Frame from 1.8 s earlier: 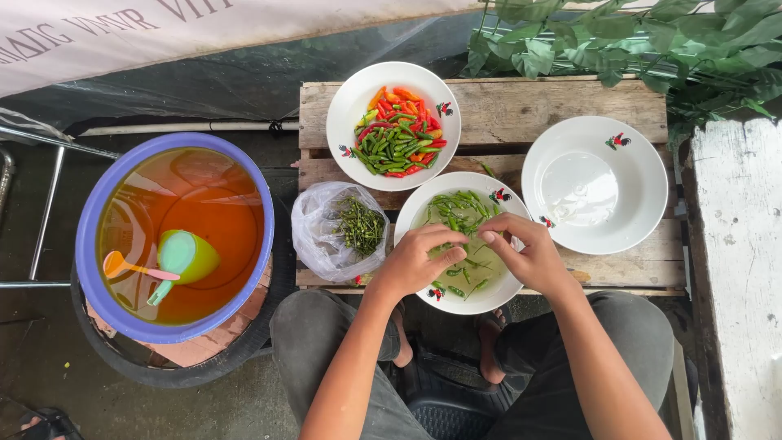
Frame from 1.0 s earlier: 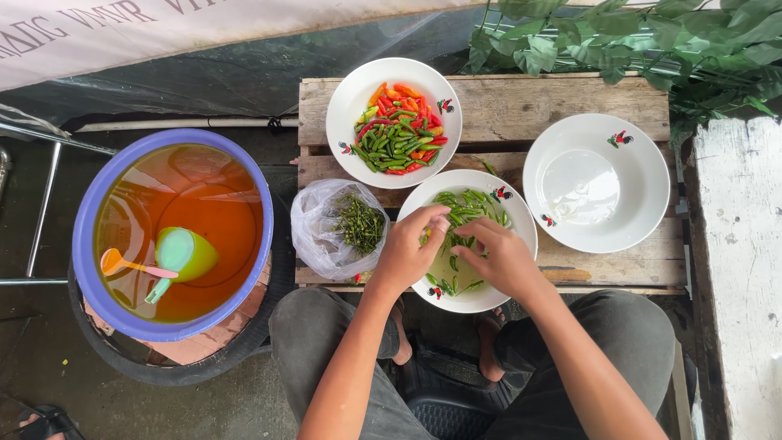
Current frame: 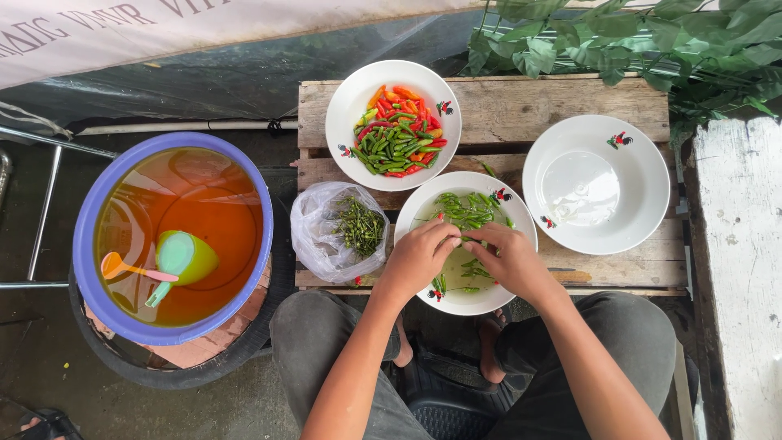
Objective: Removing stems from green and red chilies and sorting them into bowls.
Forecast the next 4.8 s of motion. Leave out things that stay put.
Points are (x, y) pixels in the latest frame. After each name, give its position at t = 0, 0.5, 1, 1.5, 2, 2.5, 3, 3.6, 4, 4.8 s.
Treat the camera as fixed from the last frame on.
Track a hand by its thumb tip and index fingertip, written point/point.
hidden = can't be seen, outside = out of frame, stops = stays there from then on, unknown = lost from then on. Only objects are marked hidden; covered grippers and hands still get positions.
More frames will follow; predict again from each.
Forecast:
right hand: (469, 244)/(463, 235) (486, 229)/(481, 228) (477, 228)/(470, 230) (470, 237)/(467, 232) (485, 230)/(483, 228) (470, 237)/(469, 234) (468, 241)/(466, 234) (484, 227)/(479, 223) (473, 235)/(470, 231) (476, 231)/(474, 229)

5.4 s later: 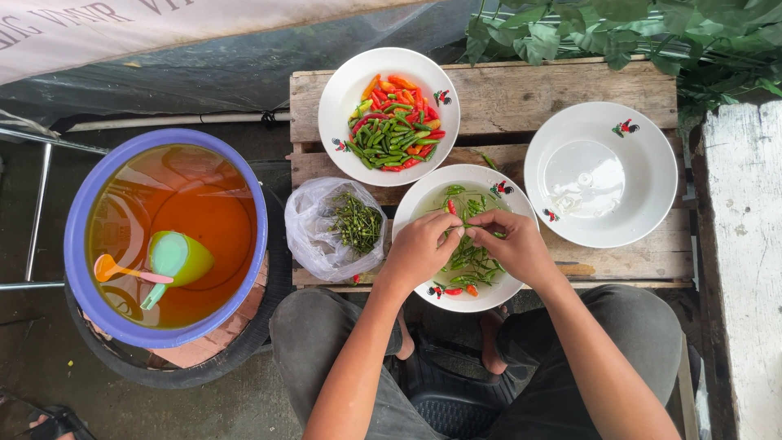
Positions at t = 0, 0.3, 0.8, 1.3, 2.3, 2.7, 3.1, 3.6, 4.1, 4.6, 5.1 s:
small green chili: (466, 226) (465, 226) (465, 227) (471, 228) (480, 228) (463, 225) (410, 193) (398, 148) hidden hidden hidden
left hand: (458, 229)/(462, 227) (458, 228)/(463, 225) (457, 230)/(464, 237) (466, 227)/(472, 233) (470, 236)/(472, 235) (432, 240)/(426, 228) (344, 214)/(339, 204) (362, 215)/(371, 191) (417, 262)/(410, 242) (450, 239)/(449, 210) (436, 226)/(444, 241)
right hand: (471, 234)/(471, 226) (472, 233)/(469, 223) (471, 231)/(466, 224) (476, 227)/(471, 223) (490, 232)/(486, 229) (469, 231)/(467, 228) (411, 200)/(411, 194) (402, 151)/(396, 137) (476, 234)/(479, 199) (458, 241)/(460, 217) (476, 252)/(451, 249)

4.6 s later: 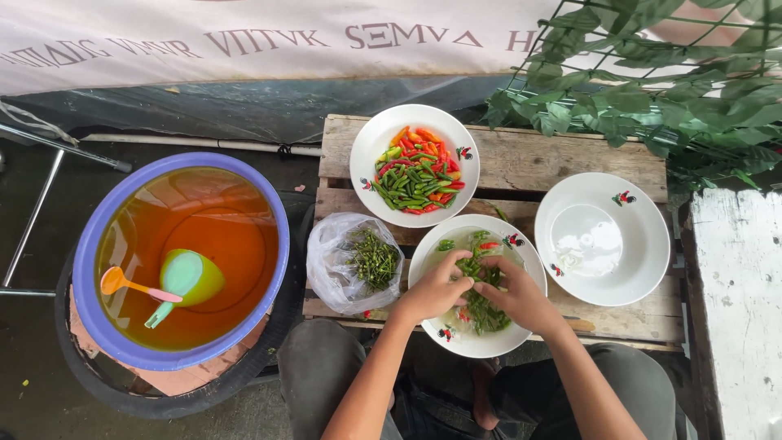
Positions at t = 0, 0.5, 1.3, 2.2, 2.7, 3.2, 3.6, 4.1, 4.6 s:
left hand: (474, 283)/(470, 256) (472, 270)/(471, 284) (456, 282)/(484, 246) (481, 258)/(462, 251) (481, 259)/(479, 258) (479, 272)/(484, 280) (471, 256)/(468, 248) (459, 257)/(440, 246) (491, 262)/(462, 274)
right hand: (477, 286)/(478, 264) (500, 298)/(476, 293) (503, 288)/(489, 275) (483, 287)/(485, 253) (480, 287)/(479, 262) (489, 287)/(484, 274) (506, 271)/(503, 258) (496, 282)/(496, 241) (477, 287)/(484, 252)

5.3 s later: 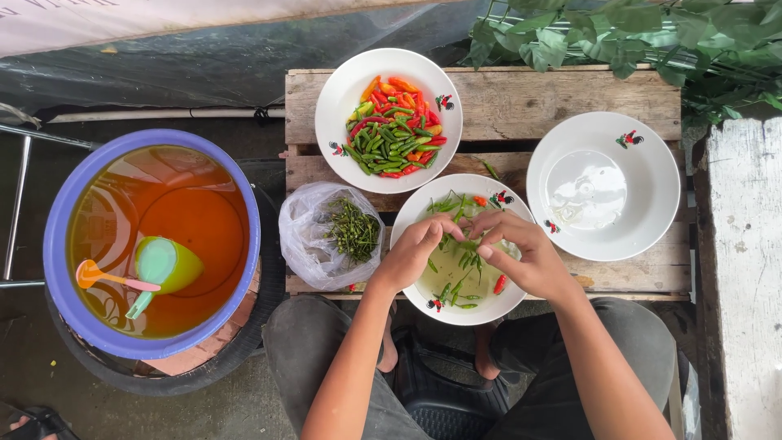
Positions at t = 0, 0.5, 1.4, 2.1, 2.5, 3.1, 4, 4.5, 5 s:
small red chili: (500, 284) (500, 284) (500, 284) (500, 284) (500, 284) (500, 284) (500, 284) (486, 264) (474, 247)
left hand: (440, 216)/(466, 235) (447, 233)/(467, 243) (457, 239)/(464, 233) (448, 237)/(454, 221) (458, 242)/(455, 223) (464, 246)/(464, 241) (463, 232)/(466, 229) stops
right hand: (477, 249)/(478, 256) (493, 255)/(478, 253) (504, 242)/(483, 244) (463, 258)/(460, 219) (455, 264)/(451, 243) (459, 277)/(462, 271) (484, 294)/(468, 279) (480, 288)/(482, 292) (463, 245)/(461, 235)

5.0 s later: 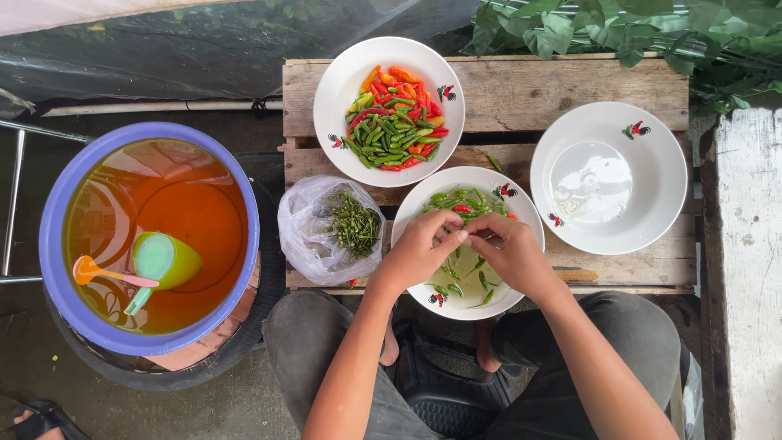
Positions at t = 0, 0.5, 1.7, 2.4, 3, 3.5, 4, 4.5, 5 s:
small red chili: (474, 247) (470, 229) (473, 234) (467, 225) (460, 225) (462, 232) stops
right hand: (467, 240)/(464, 229) (466, 239)/(467, 224) (464, 242)/(464, 220) (485, 222)/(479, 219) (478, 238)/(470, 233) (471, 239)/(463, 228) (476, 234)/(471, 223) (478, 227)/(476, 215) (469, 229)/(467, 227)

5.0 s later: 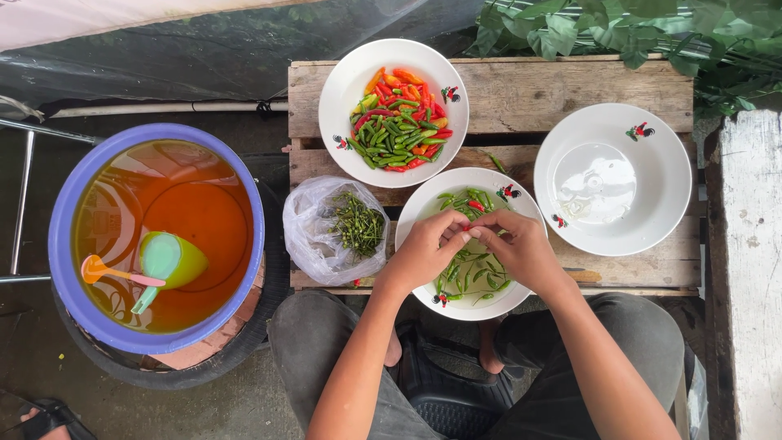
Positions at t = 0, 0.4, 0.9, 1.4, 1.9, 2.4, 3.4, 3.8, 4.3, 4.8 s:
right hand: (473, 229)/(471, 227) (474, 232)/(469, 227) (493, 216)/(489, 216) (472, 230)/(472, 230) (471, 239)/(471, 230) (484, 229)/(485, 225) (473, 231)/(471, 233) (480, 234)/(478, 230) (484, 223)/(481, 222) (478, 231)/(477, 225)

